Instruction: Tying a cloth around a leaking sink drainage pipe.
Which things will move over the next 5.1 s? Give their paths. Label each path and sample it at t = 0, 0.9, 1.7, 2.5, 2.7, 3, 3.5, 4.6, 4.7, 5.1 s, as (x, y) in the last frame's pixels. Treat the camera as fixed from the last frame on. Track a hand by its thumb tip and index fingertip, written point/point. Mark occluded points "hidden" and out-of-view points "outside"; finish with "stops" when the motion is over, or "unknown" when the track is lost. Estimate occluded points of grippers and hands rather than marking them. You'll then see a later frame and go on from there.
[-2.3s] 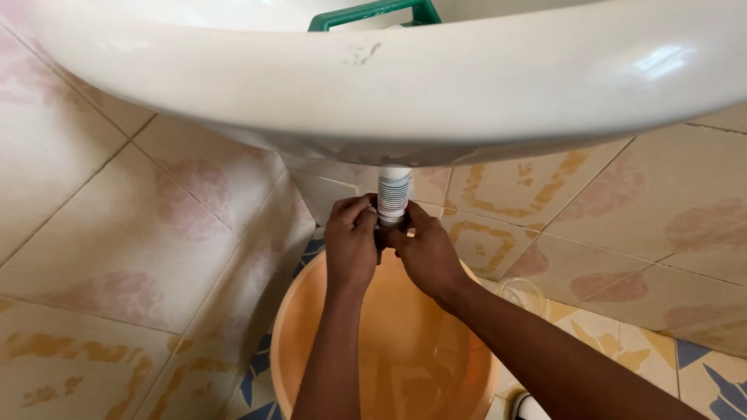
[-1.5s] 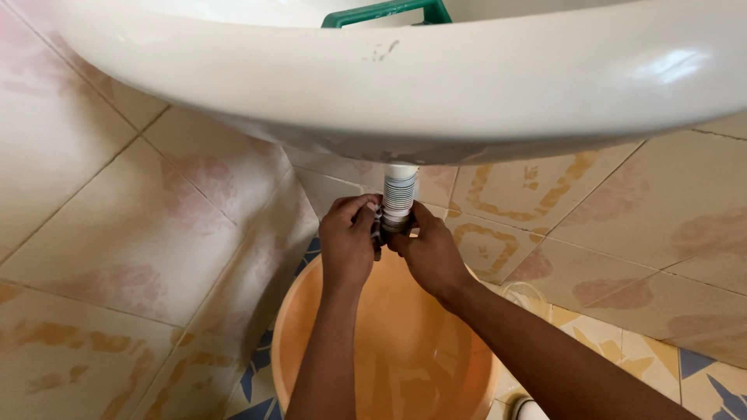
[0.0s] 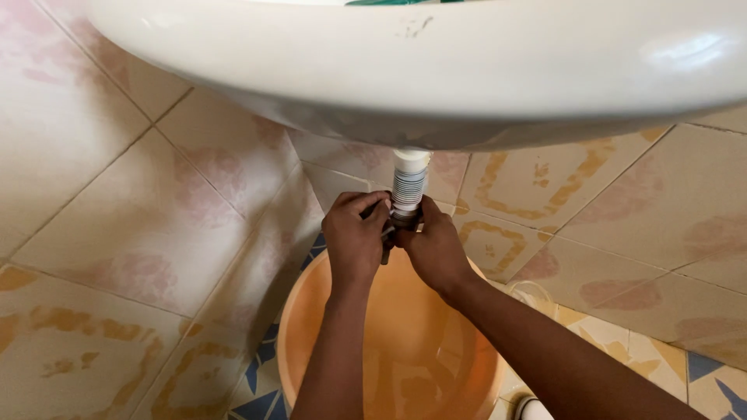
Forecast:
maroon and white striped cloth: (388, 237) (388, 235) (388, 230) (389, 229) (387, 228) (383, 224) (386, 221) (390, 247) stops
left hand: (385, 200)/(386, 195) (385, 197)/(390, 192) (381, 201)/(395, 183) (390, 203)/(401, 194) (386, 202)/(394, 200) (379, 200)/(386, 197) (384, 204)/(388, 199) (404, 207)/(403, 194) stops
right hand: (400, 234)/(399, 210) (408, 232)/(404, 211) (430, 196)/(424, 185) (440, 203)/(433, 191) (436, 203)/(431, 194) (434, 197)/(428, 188) (443, 206)/(428, 188) (415, 212)/(410, 201) stops

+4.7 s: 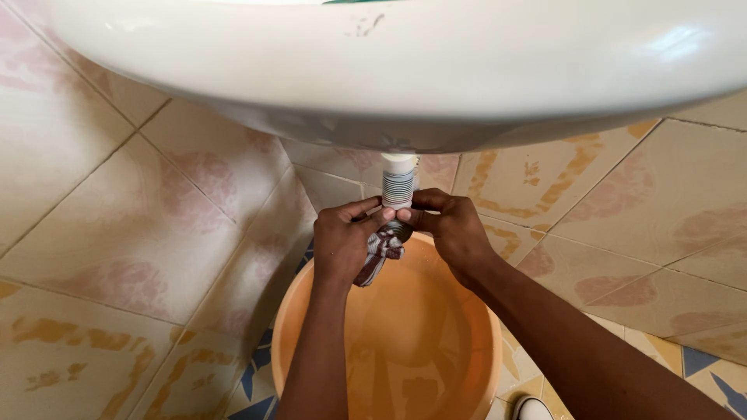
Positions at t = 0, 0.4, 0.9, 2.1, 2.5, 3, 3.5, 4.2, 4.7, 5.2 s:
maroon and white striped cloth: (381, 251) (383, 249) (379, 256) (395, 252) (395, 254) (393, 253) (392, 252) stops
left hand: (393, 209)/(392, 195) (392, 206)/(391, 192) (392, 209)/(393, 198) (391, 214)/(385, 231) (389, 209)/(369, 200) (387, 208)/(376, 216) (378, 202)/(375, 212) (368, 201)/(359, 204) (380, 211)/(375, 213) (374, 209)/(370, 208)
right hand: (403, 213)/(400, 204) (404, 209)/(401, 200) (409, 215)/(402, 199) (419, 211)/(418, 216) (411, 212)/(406, 206) (414, 209)/(411, 212) (412, 208)/(411, 213) (412, 208)/(409, 212) (416, 202)/(417, 206) (413, 203)/(413, 207)

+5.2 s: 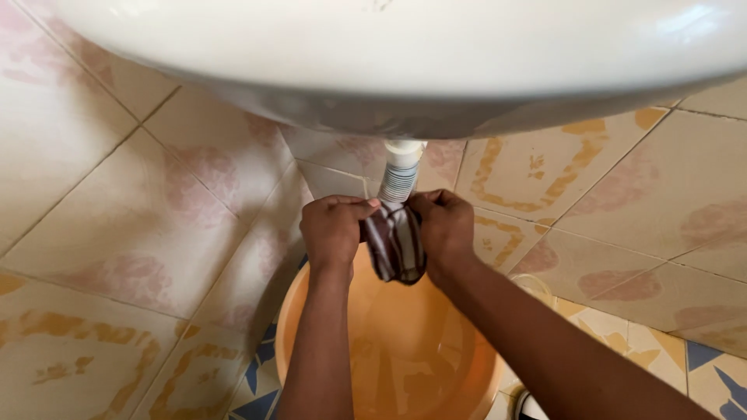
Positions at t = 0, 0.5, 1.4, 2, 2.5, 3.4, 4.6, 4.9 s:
left hand: (374, 204)/(369, 203) (363, 196)/(358, 201) (371, 207)/(369, 200) (376, 202)/(374, 202) (381, 196)/(380, 193) (376, 184)/(357, 183) (373, 200)/(364, 195) (386, 210)/(379, 206)
right hand: (413, 198)/(413, 202) (411, 216)/(407, 221) (408, 219)/(399, 220) (402, 212)/(395, 230) (415, 207)/(406, 222) (408, 204)/(401, 223) (417, 196)/(418, 202) (424, 194)/(421, 204)

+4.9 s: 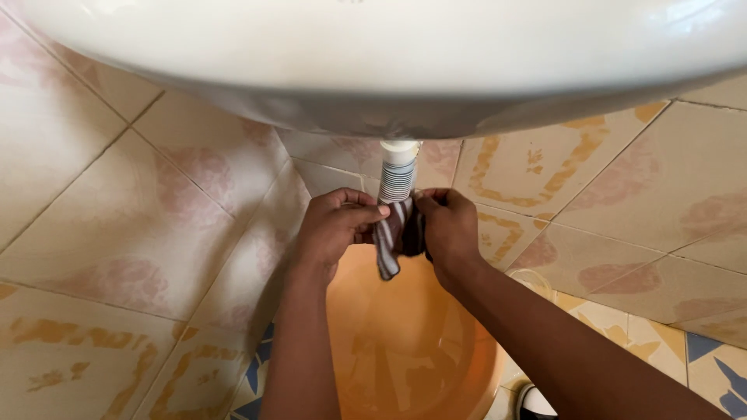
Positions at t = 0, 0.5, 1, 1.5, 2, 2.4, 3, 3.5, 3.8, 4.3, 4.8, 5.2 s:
maroon and white striped cloth: (399, 233) (418, 241) (399, 254) (399, 254) (401, 253) (395, 260) (393, 258) (407, 242) (411, 246) (412, 235) (411, 237) (404, 229)
left hand: (381, 209)/(374, 205) (384, 213)/(373, 209) (393, 212)/(385, 199) (390, 212)/(388, 199) (393, 213)/(388, 197) (389, 213)/(387, 198) (383, 208)/(390, 202) (392, 213)/(388, 204) (391, 212)/(390, 207) (393, 214)/(378, 176) (370, 202)/(381, 191) (357, 189)/(360, 187)
right hand: (420, 192)/(416, 202) (431, 215)/(429, 227) (403, 224)/(404, 205) (401, 217)/(397, 199) (405, 223)/(404, 203) (399, 224)/(397, 210) (398, 225)/(397, 208) (411, 214)/(400, 198) (414, 211)/(403, 198) (413, 207)/(397, 192) (412, 209)/(397, 196) (404, 201)/(403, 194)

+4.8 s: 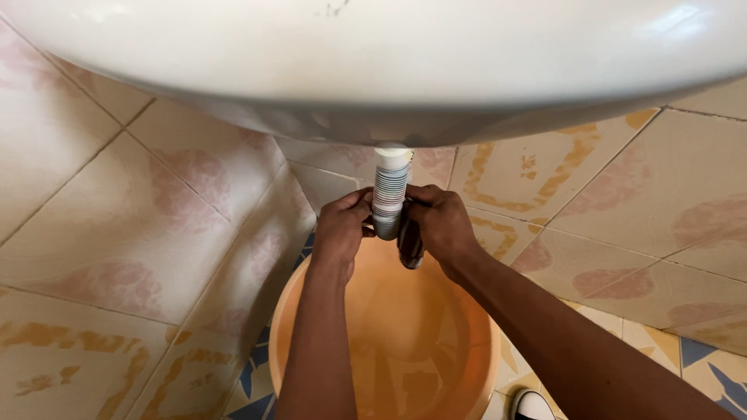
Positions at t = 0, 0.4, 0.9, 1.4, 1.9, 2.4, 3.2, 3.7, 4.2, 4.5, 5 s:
maroon and white striped cloth: (410, 238) (403, 231) (396, 242) (400, 223) (405, 230) (408, 238) (412, 231) stops
left hand: (369, 203)/(381, 192) (356, 190)/(359, 188) (357, 190)/(357, 186) (354, 190)/(359, 194) (358, 189)/(363, 186) (359, 195)/(364, 192) (361, 195)/(368, 197) (369, 189)/(376, 191) stops
right hand: (411, 211)/(397, 197) (403, 202)/(403, 195) (391, 216)/(389, 198) (369, 213)/(398, 190) (411, 185)/(400, 210) (413, 182)/(406, 201) (407, 184)/(412, 200) (407, 188)/(414, 203) (404, 192)/(413, 206) (407, 193)/(415, 208) (413, 194)/(417, 207)

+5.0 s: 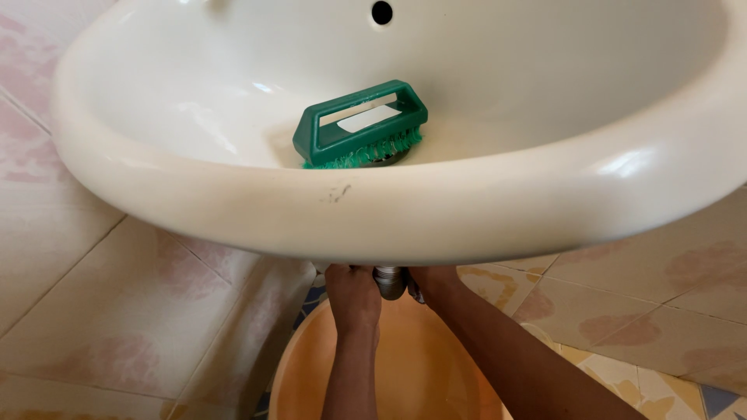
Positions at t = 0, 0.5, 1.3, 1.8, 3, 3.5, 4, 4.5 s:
maroon and white striped cloth: (414, 288) (420, 291) (434, 288) (428, 315) (384, 338) (378, 342) (395, 323) (389, 308)
left hand: (371, 252)/(373, 250) (368, 248)/(369, 241) (368, 261)/(375, 247) (371, 266)/(371, 275) (374, 296)/(388, 299) (397, 309)/(393, 292) (372, 278)/(382, 282) (361, 267)/(368, 276)
right hand: (412, 250)/(417, 262) (418, 246)/(421, 254) (437, 256)/(442, 258) (426, 281)/(440, 293) (408, 297)/(404, 296) (411, 304)/(397, 304) (419, 287)/(421, 288) (405, 271)/(400, 278)

